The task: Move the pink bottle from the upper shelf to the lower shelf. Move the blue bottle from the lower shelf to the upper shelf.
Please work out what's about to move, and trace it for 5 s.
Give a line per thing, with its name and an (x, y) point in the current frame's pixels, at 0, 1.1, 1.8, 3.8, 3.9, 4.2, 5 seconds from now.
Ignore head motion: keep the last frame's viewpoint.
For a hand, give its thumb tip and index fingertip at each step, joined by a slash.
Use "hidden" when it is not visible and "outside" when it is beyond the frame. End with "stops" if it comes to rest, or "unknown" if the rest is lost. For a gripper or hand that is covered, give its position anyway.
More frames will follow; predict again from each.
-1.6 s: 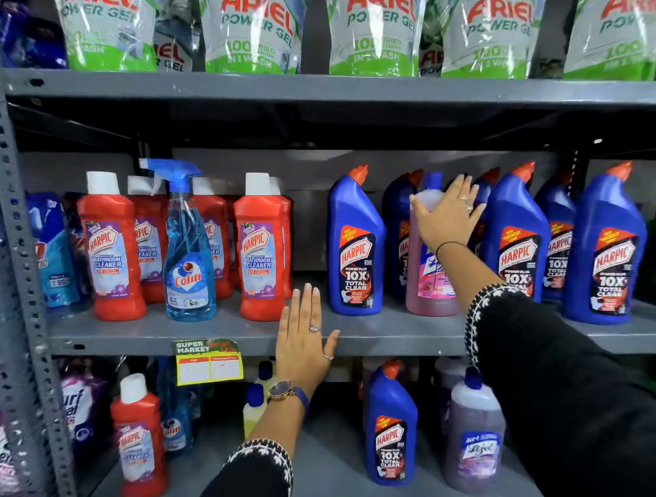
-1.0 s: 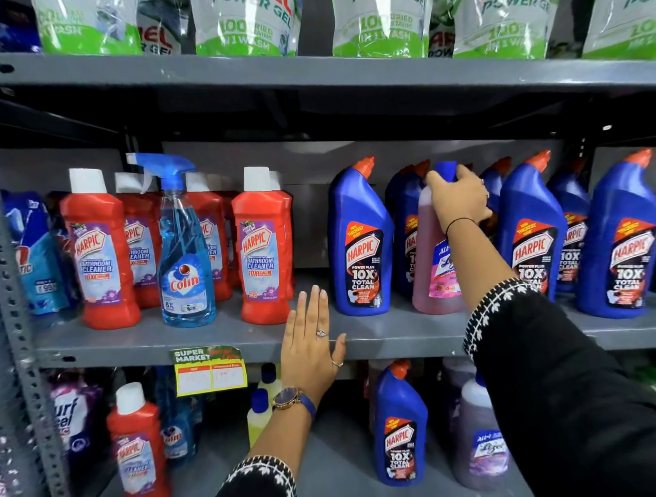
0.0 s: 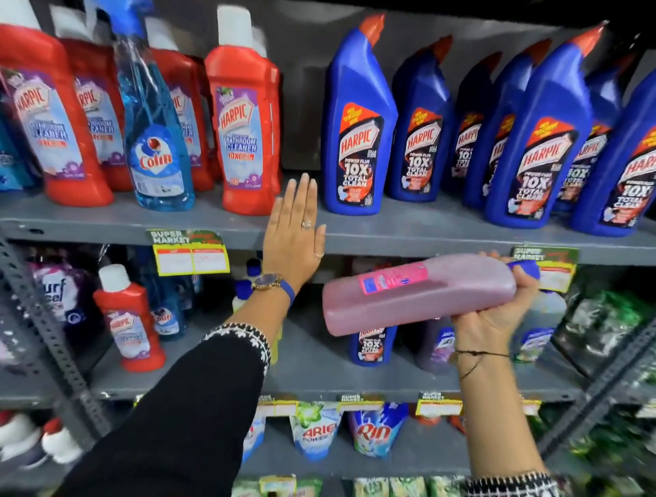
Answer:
pink Lizol bottle: (425, 291) (309, 320) (316, 320) stops
blue Harpic toilet cleaner bottle: (373, 340) (373, 340) (372, 306) hidden (474, 131) (449, 132) (455, 127)
right hand: (502, 265)/(505, 267) (310, 276)/(314, 280) (345, 264)/(393, 270) unknown

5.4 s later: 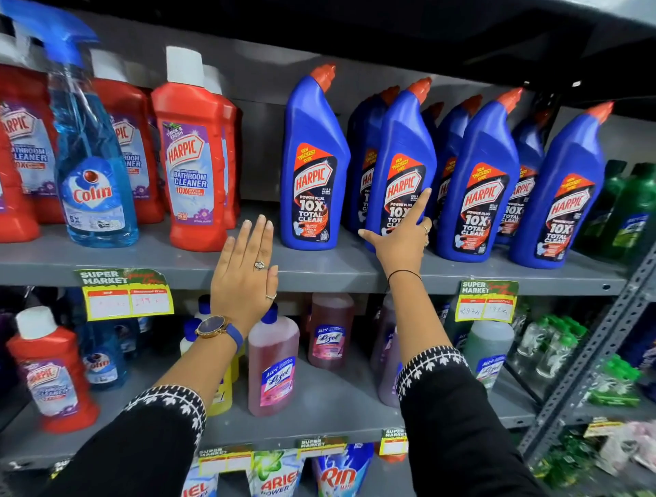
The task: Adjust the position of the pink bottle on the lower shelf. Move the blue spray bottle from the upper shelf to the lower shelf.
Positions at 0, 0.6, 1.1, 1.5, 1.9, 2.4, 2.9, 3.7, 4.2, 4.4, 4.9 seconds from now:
pink Lizol bottle: (273, 362) (273, 362) (273, 362) (265, 361) (319, 352) (330, 352) stops
blue Colin spray bottle: (89, 143) (89, 143) (89, 143) (89, 143) (89, 143) (89, 143) (89, 143) (89, 143) (89, 143) (90, 142) (51, 139)
left hand: (270, 259)/(263, 222) (271, 259)/(263, 221) (269, 259)/(264, 221) (269, 260)/(264, 220) (269, 260)/(266, 220) (268, 260)/(264, 220) (271, 260)/(261, 222) outside outside outside outside
right hand: (360, 230)/(431, 191) (361, 223)/(429, 191) (281, 332)/(333, 304) (239, 346)/(281, 312) (297, 333)/(332, 312) (310, 336)/(347, 313) (306, 362)/(341, 324) outside (6, 178)/(83, 156) (45, 171)/(123, 158) outside/(85, 146)

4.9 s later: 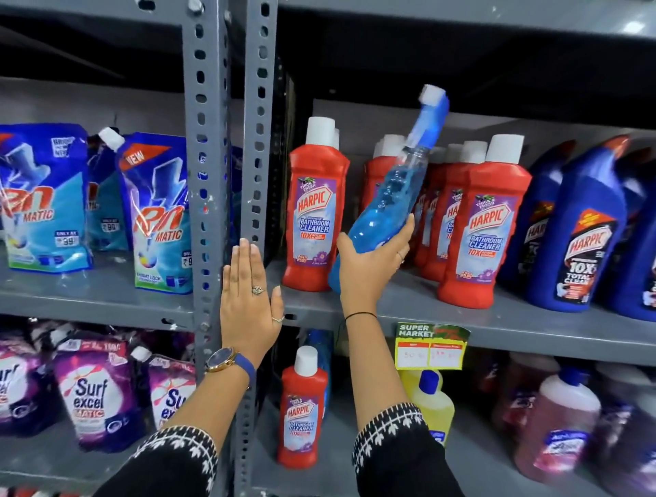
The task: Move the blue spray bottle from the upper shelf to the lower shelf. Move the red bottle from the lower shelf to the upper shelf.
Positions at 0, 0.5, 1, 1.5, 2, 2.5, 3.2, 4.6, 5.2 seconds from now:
blue Colin spray bottle: (387, 210) (369, 255) (330, 398) (342, 434) (354, 404) (356, 407) (352, 413) stops
red Harpic bathroom cleaner bottle: (301, 410) (301, 410) (301, 410) (301, 410) (301, 410) (301, 410) (302, 415) (384, 213) (383, 211)
right hand: (340, 235)/(407, 215) (329, 298)/(352, 255) (302, 426)/(323, 380) (318, 449)/(352, 419) (334, 401)/(380, 404) (338, 410)/(390, 406) (285, 446)/(302, 417) (357, 219)/(409, 209) (340, 248)/(419, 228)

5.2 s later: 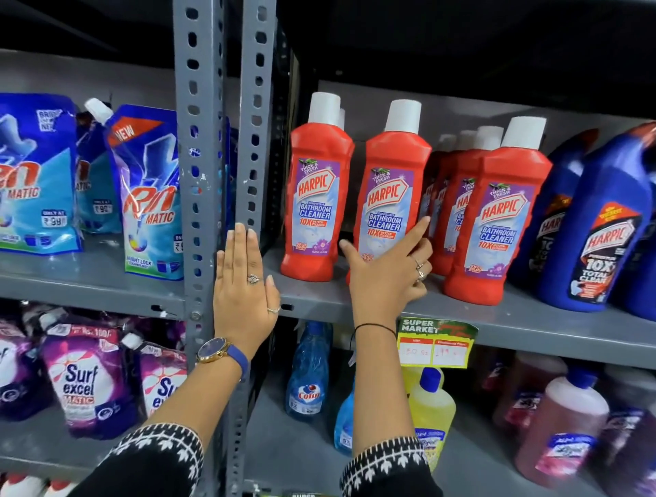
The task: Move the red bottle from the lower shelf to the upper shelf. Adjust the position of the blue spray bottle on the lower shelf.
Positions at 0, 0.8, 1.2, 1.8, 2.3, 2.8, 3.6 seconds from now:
blue Colin spray bottle: (346, 418) (346, 418) (346, 418) (346, 418) (348, 408) (295, 400) (306, 401)
red Harpic bathroom cleaner bottle: (390, 198) (408, 200) stops
right hand: (342, 236)/(428, 217) (368, 246)/(440, 227) (363, 237)/(436, 223) (330, 400)/(378, 366) (338, 393)/(366, 382) (279, 391)/(307, 373) (302, 417)/(344, 382)

